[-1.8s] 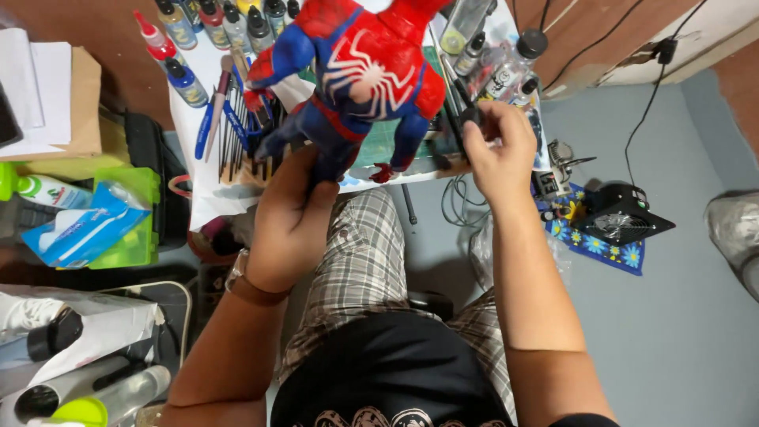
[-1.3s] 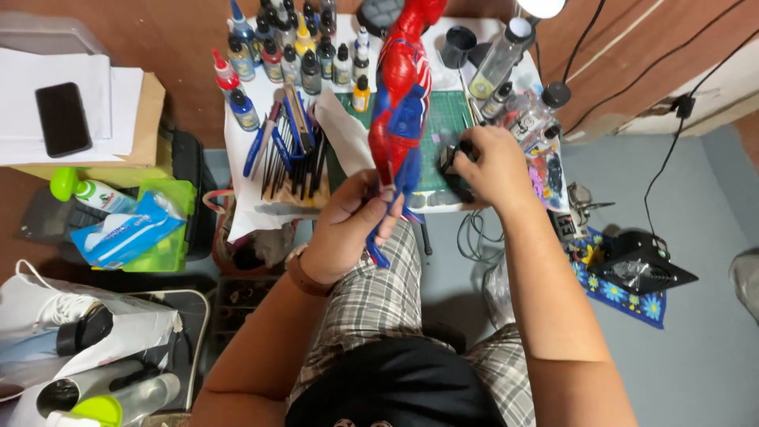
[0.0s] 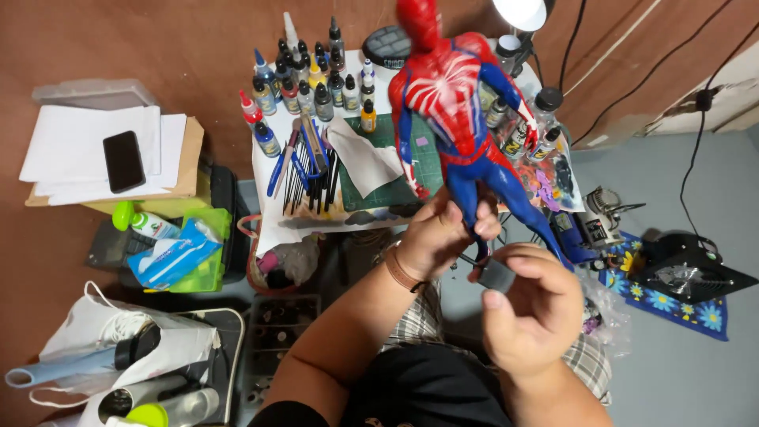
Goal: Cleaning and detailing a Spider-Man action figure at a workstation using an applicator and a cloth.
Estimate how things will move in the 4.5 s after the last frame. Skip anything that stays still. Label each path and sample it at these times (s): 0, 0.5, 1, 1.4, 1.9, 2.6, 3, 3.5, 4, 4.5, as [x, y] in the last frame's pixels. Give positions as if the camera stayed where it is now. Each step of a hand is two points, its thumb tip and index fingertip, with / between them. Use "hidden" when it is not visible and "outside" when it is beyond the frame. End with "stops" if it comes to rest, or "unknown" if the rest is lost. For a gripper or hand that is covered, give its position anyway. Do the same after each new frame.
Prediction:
Spider-Man action figure: [466, 152] [479, 186] [489, 193] [487, 194] [486, 196] [489, 202] [486, 205] [484, 206] [473, 171] [478, 166]
black cap with brush applicator: [496, 275] [481, 254] [475, 259] [472, 257] [468, 258] [466, 262] [469, 261] [478, 278] [569, 358] [469, 257]
left hand: [455, 209]/[476, 203] [488, 238]/[498, 231] [496, 258]/[504, 251] [490, 247]/[499, 227] [484, 241]/[497, 229] [435, 241]/[440, 236] [489, 242]/[493, 235] [478, 247]/[491, 245] [460, 226]/[479, 223] [476, 228]/[497, 212]
right hand: [492, 293]/[516, 267] [471, 266]/[503, 251] [466, 271]/[497, 256] [461, 269]/[493, 254] [459, 268]/[487, 253] [454, 271]/[484, 259] [458, 273]/[489, 258] [469, 289]/[499, 273] [563, 384]/[599, 350] [461, 270]/[489, 255]

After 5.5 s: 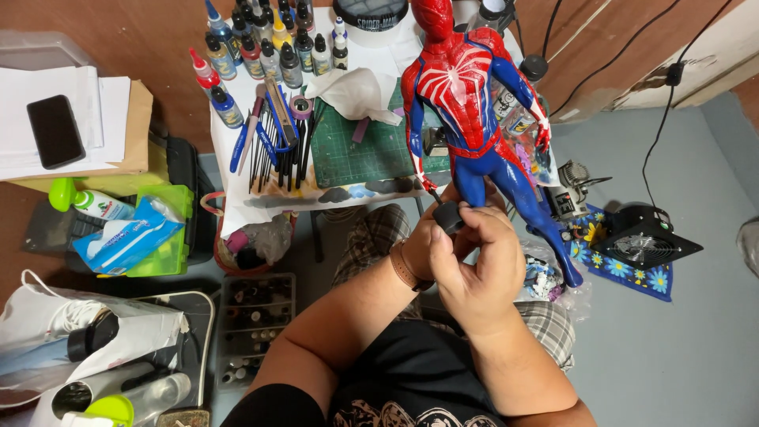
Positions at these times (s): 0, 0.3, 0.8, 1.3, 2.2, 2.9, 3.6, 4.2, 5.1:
Spider-Man action figure: [473, 146] [474, 145] [475, 147] [476, 150] [481, 159] [478, 156] [474, 128] [494, 154] [491, 163]
black cap with brush applicator: [447, 217] [445, 216] [447, 220] [452, 224] [455, 232] [465, 255] [507, 260] [483, 248] [477, 249]
left hand: [466, 223]/[476, 174] [420, 221]/[430, 184] [464, 219]/[477, 174] [467, 219]/[481, 175] [472, 218]/[489, 172] [478, 216]/[499, 196] [472, 192]/[480, 183] [480, 209]/[489, 190] [480, 212]/[485, 198]
right hand: [437, 227]/[465, 211] [437, 226]/[463, 211] [438, 230]/[464, 216] [442, 232]/[468, 218] [446, 242]/[472, 228] [450, 270]/[483, 250] [496, 272]/[535, 258] [469, 260]/[503, 251] [459, 259]/[497, 249]

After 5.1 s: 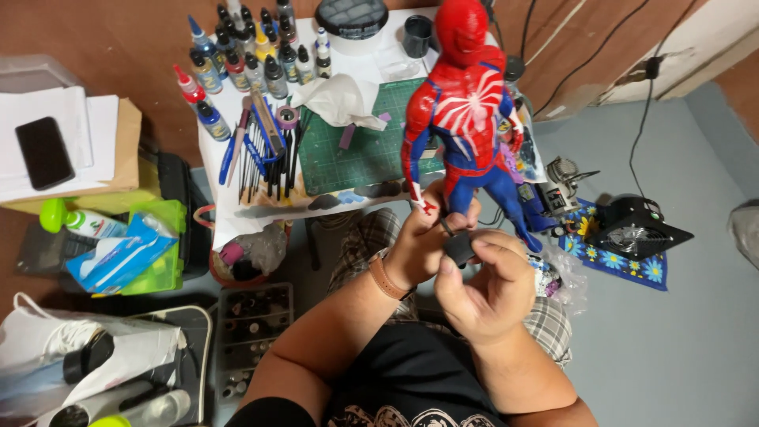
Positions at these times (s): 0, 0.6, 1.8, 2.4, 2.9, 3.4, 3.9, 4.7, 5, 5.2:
Spider-Man action figure: [471, 164] [447, 174] [474, 151] [483, 160] [493, 187] [471, 137] [401, 130] [367, 153] [389, 163] [394, 169]
black cap with brush applicator: [459, 248] [451, 262] [554, 282] [537, 277] [504, 272] [536, 282] [525, 273] [468, 228] [489, 235] [490, 239]
left hand: [463, 212]/[468, 198] [457, 224]/[454, 214] [418, 207]/[413, 178] [423, 210]/[418, 184] [432, 205]/[432, 213] [432, 203]/[424, 174] [418, 203]/[403, 184] [404, 212]/[415, 191] [421, 226]/[437, 200] [431, 235]/[440, 206]
right hand: [442, 259]/[478, 247] [432, 275]/[468, 258] [546, 297]/[586, 285] [530, 293]/[567, 279] [496, 286]/[526, 266] [529, 299]/[565, 278] [516, 288]/[549, 266] [460, 237]/[487, 223] [482, 246]/[512, 232] [483, 253]/[512, 235]

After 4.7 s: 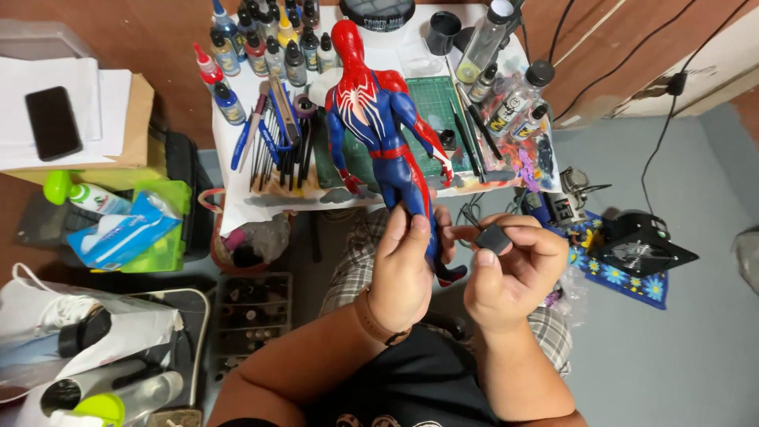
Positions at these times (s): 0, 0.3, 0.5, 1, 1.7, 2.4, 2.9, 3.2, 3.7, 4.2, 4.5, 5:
Spider-Man action figure: [389, 152] [412, 164] [416, 171] [417, 179] [418, 180] [418, 181] [418, 182] [418, 182] [417, 178] stops
black cap with brush applicator: [492, 240] [512, 248] [514, 253] [502, 249] [501, 242] [503, 242] [506, 240] [506, 241] [515, 241] [510, 238] [509, 240] [505, 235]
left hand: [423, 216]/[435, 195] [440, 232]/[457, 207] [450, 242]/[460, 213] [455, 244]/[460, 231] [456, 242]/[462, 222] [457, 243]/[461, 218] stops
right hand: [484, 248]/[513, 236] [504, 259]/[536, 247] [506, 266]/[537, 251] [491, 259]/[527, 249] [491, 251]/[522, 243] [499, 251]/[527, 244] [498, 250]/[526, 243] [500, 248]/[527, 242] [509, 250]/[534, 243] [502, 246]/[529, 240] [506, 247]/[530, 241] [500, 247]/[527, 238]

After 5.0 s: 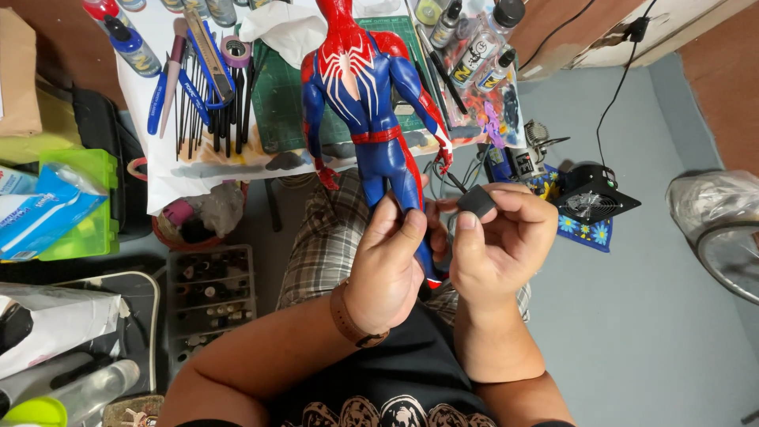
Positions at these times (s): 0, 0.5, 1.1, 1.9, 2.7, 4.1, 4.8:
Spider-Man action figure: [377, 135] [377, 136] [376, 132] [410, 137] stops
black cap with brush applicator: [476, 202] [476, 204] [482, 205] [491, 206] [481, 203] [483, 208] [493, 219]
left hand: [422, 211]/[426, 178] [424, 212]/[428, 179] [411, 204]/[426, 180] [420, 208]/[448, 190] stops
right hand: [471, 215]/[500, 203] [462, 217]/[496, 209] [470, 216]/[498, 205] [486, 217]/[515, 206] [479, 214]/[505, 201] [480, 219]/[508, 208] [488, 229]/[519, 216]

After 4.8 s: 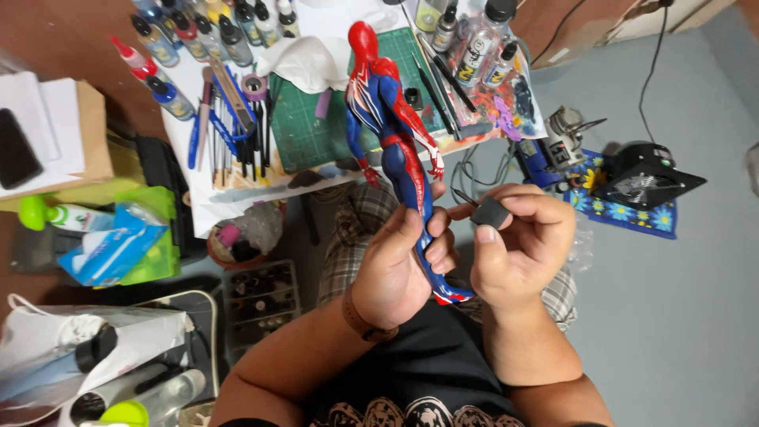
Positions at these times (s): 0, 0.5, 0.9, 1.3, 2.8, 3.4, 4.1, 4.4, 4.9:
Spider-Man action figure: [398, 146] [412, 156] [432, 146] [435, 138] [422, 145] [421, 143] [426, 142] [397, 130] [403, 129]
black cap with brush applicator: [489, 213] [492, 217] [501, 229] [499, 230] [498, 216] [493, 217] [494, 231] [506, 226] [496, 229]
left hand: [415, 212]/[443, 188] [412, 213]/[449, 191] [411, 206]/[454, 201] [415, 196]/[456, 210] [418, 200]/[455, 196] [418, 202]/[454, 198] [416, 206]/[452, 204] [416, 198]/[444, 187] [404, 199]/[442, 193]
right hand: [483, 224]/[515, 208] [489, 227]/[518, 214] [497, 240]/[527, 222] [495, 240]/[525, 223] [495, 228]/[525, 213] [489, 228]/[520, 215] [491, 241]/[518, 225] [503, 241]/[531, 224] [494, 245]/[520, 223]

